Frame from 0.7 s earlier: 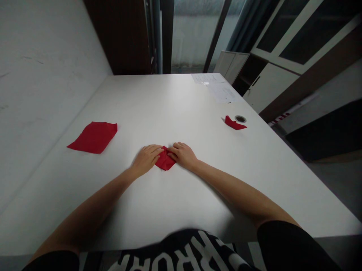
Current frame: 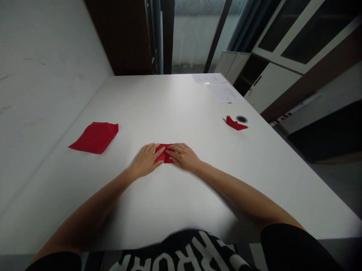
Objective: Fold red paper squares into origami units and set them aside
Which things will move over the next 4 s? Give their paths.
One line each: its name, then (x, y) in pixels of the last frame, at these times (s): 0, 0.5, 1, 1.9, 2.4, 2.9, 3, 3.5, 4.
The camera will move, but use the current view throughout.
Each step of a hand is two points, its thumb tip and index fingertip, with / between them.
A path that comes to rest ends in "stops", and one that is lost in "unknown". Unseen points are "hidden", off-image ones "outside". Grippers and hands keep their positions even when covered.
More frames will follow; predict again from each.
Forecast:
folded red paper: (165, 154) (166, 153) (165, 152) (164, 155) (162, 161) (165, 153) stops
left hand: (163, 161)/(165, 149) (162, 164)/(166, 150) (162, 166)/(165, 149) (159, 154)/(162, 152) (159, 153)/(162, 146) (161, 165)/(165, 155) (161, 163)/(164, 153) (159, 155)/(159, 158) (159, 155)/(162, 148)
right hand: (170, 158)/(165, 153) (176, 153)/(172, 150) (173, 160)/(167, 153) (174, 154)/(170, 143) (172, 161)/(167, 160) (171, 158)/(170, 157) (171, 158)/(170, 157) (171, 153)/(174, 157) (171, 152)/(174, 153)

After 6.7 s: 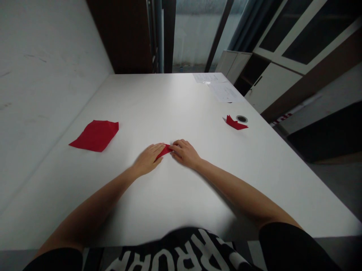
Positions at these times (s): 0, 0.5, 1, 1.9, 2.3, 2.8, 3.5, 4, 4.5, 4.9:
folded red paper: (166, 150) (165, 150) (164, 149) (171, 144) (170, 143) (169, 144) (176, 145) (176, 147) stops
left hand: (163, 157)/(167, 146) (159, 152)/(165, 145) (161, 151)/(165, 144) (168, 143)/(171, 136) (169, 144)/(172, 137) (170, 144)/(172, 136) (173, 150)/(176, 138) (170, 143)/(173, 140) (172, 144)/(175, 142) (172, 143)/(174, 143)
right hand: (173, 154)/(169, 148) (173, 151)/(170, 148) (169, 150)/(166, 148) (174, 144)/(177, 143) (172, 147)/(173, 146) (171, 149)/(172, 149) (176, 145)/(175, 142) (178, 147)/(176, 146) (177, 145)/(176, 140) (177, 147)/(171, 144)

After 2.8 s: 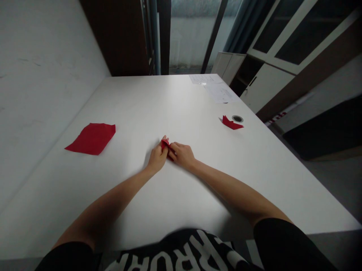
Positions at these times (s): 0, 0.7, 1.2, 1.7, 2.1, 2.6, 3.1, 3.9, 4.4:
folded red paper: (166, 145) (173, 147) (173, 148) (174, 149) (173, 151) (172, 152) (176, 150) (177, 153) (177, 154)
left hand: (167, 145)/(169, 137) (170, 151)/(172, 139) (167, 144)/(170, 141) (169, 146)/(172, 143) stops
right hand: (169, 150)/(169, 150) (173, 147)/(172, 144) (175, 148)/(174, 147) (174, 146)/(173, 141) (174, 149)/(168, 145) (174, 152)/(169, 146) (172, 151)/(175, 138) (174, 147)/(176, 148) (174, 148)/(179, 152)

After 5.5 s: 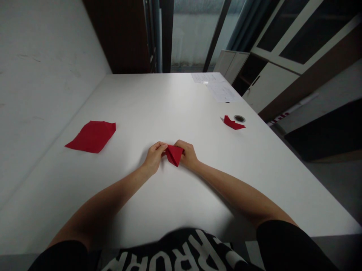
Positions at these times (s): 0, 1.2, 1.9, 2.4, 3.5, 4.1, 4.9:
folded red paper: (174, 154) (169, 148) (170, 149) (171, 150) (170, 151) (173, 143) (169, 145)
left hand: (168, 146)/(167, 148) (162, 142)/(161, 143) (165, 141)/(166, 143) (168, 143)/(171, 144) (166, 141)/(168, 142) (166, 142)/(169, 143) (165, 142)/(166, 139)
right hand: (174, 150)/(175, 153) (185, 137)/(181, 148) (186, 138)/(179, 154) (180, 153)/(177, 165) (175, 142)/(177, 148) (181, 137)/(181, 141) (176, 141)/(174, 146)

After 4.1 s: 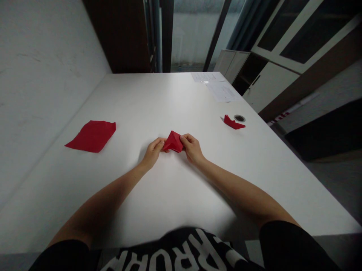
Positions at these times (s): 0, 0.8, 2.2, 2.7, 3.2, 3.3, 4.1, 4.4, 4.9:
folded red paper: (173, 142) (169, 145) (167, 147) (164, 147) (164, 155) stops
left hand: (166, 141)/(169, 143) (165, 142)/(166, 139) (166, 143)/(164, 146) (161, 139)/(161, 143) (164, 143)/(164, 150) (165, 144)/(165, 149) (161, 154)/(163, 154) (161, 154)/(163, 154) (160, 153)/(162, 150)
right hand: (181, 136)/(181, 141) (176, 141)/(174, 146) (171, 148)/(171, 148) (174, 147)/(171, 141) (169, 157)/(164, 155) (169, 158)/(164, 157) (170, 155)/(167, 155) (170, 154)/(167, 155) (170, 151)/(171, 152)

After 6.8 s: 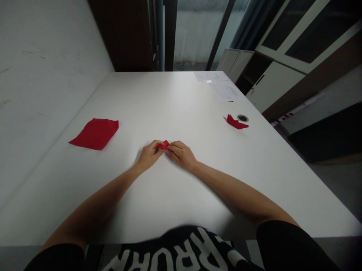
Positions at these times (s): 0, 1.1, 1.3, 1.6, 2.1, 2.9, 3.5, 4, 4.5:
right hand: (169, 152)/(165, 150) (171, 149)/(169, 147) (170, 151)/(169, 150) (170, 150)/(168, 146) (170, 152)/(167, 150) (170, 150)/(167, 146) (172, 147)/(172, 144) (167, 152)/(167, 146) (166, 153)/(167, 156)

